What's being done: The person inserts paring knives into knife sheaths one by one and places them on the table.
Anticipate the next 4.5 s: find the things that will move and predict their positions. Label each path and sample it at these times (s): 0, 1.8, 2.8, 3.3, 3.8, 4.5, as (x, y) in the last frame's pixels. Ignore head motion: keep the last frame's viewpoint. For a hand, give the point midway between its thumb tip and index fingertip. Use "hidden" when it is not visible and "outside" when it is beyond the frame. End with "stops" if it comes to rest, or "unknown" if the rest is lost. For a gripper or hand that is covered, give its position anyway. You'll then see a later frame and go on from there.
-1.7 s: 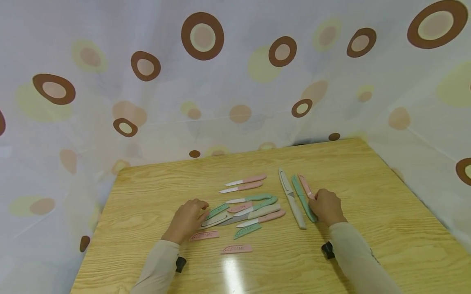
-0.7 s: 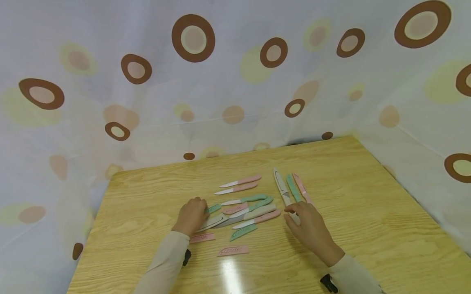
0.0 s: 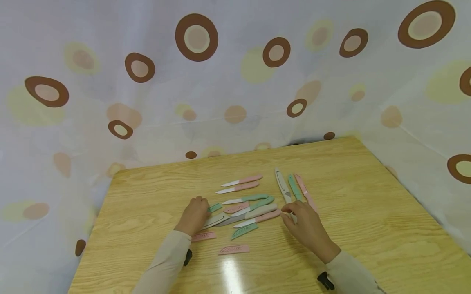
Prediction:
right hand: (285, 212) (253, 197) (254, 197) (254, 189) (256, 194) (254, 198)

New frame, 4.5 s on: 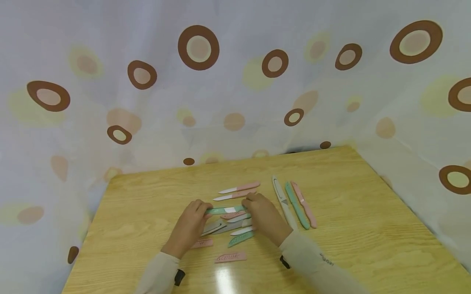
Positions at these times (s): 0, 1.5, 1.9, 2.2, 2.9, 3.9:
green knife sheath: (215, 212) (254, 195) (304, 181) (305, 188) stops
green-handled paring knife: (238, 209) (266, 199) (311, 193) (312, 198) stops
left hand: (219, 209) (218, 216) (216, 221) (215, 223) (216, 224) (210, 223)
right hand: (252, 205) (281, 201) (319, 204) (321, 208) (319, 207) (304, 214)

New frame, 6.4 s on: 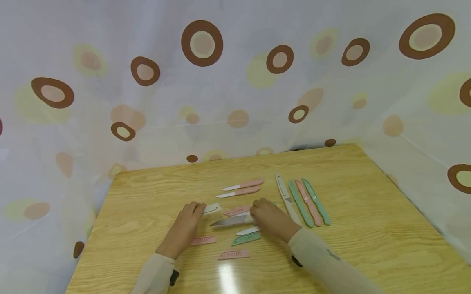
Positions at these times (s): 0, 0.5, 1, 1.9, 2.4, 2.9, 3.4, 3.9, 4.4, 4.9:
cream knife sheath: (209, 209) (208, 208) (211, 208) (214, 210) (214, 210) (218, 216) (225, 217) (231, 216) (231, 211) (304, 182)
cream-handled steel knife: (246, 219) (262, 210) (260, 211) (263, 209) (263, 212) (267, 210) (260, 214) (250, 216) (253, 214) (319, 196)
left hand: (209, 208) (210, 207) (214, 207) (217, 209) (217, 210) (222, 213) (225, 221) (228, 221) (220, 212) (212, 235)
right hand: (260, 216) (274, 211) (272, 211) (275, 208) (276, 212) (281, 211) (270, 215) (261, 215) (267, 215) (325, 201)

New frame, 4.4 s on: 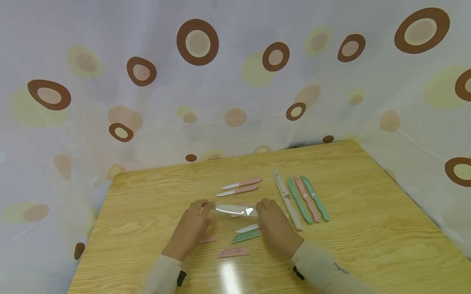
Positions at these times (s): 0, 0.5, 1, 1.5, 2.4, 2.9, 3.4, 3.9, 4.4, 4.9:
cream knife sheath: (230, 209) (303, 179) (318, 183) stops
cream-handled steel knife: (252, 212) (317, 192) (329, 198) stops
pink knife sheath: (205, 238) (205, 238) (205, 238) (204, 238) (205, 209) (208, 212) (209, 213) (209, 213) (218, 211) (219, 212)
pink-handled paring knife: (257, 226) (257, 226) (257, 226) (257, 226) (257, 226) (259, 224) (261, 225) (259, 213) (257, 205) (256, 209)
left hand: (219, 210) (212, 234) (211, 236) (210, 236) (209, 210) (210, 211) (212, 212) (213, 212) (220, 209) (222, 211)
right hand: (266, 212) (324, 198) (334, 204) (334, 205) (306, 201) (265, 222) (265, 225) (264, 212) (263, 203) (262, 206)

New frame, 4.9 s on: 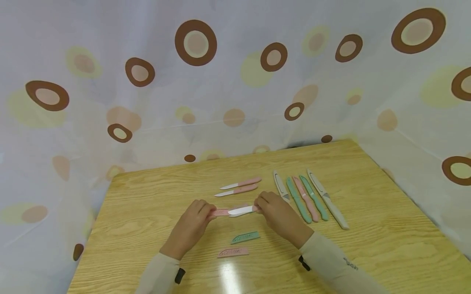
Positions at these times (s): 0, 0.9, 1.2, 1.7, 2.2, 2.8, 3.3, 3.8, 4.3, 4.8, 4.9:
pink knife sheath: (218, 212) (218, 215) (219, 216) (229, 215) (236, 209) (322, 182) (327, 182) stops
pink-handled paring knife: (255, 208) (254, 210) (254, 210) (247, 213) (253, 208) (333, 191) (336, 194) stops
left hand: (221, 211) (222, 212) (223, 213) (234, 213) (236, 207) (238, 223) (236, 226) (238, 226) (246, 229) (251, 233) (250, 233)
right hand: (261, 206) (260, 208) (260, 208) (253, 211) (263, 205) (337, 195) (340, 196) (332, 193) (299, 213) (291, 224) (290, 224)

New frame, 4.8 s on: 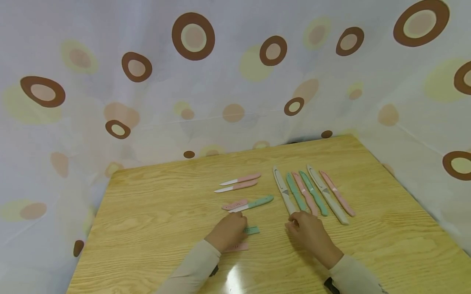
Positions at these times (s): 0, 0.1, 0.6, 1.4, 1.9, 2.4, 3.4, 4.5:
green knife sheath: (248, 231) (248, 231) (232, 207) (224, 209) (222, 211) (223, 211) (221, 209) (232, 212)
left hand: (250, 230) (250, 229) (237, 207) (229, 208) (227, 210) (228, 210) (226, 207) (235, 210)
right hand: (291, 220) (290, 221) (282, 214) (261, 204) (261, 207) (262, 207) (269, 204) (259, 209)

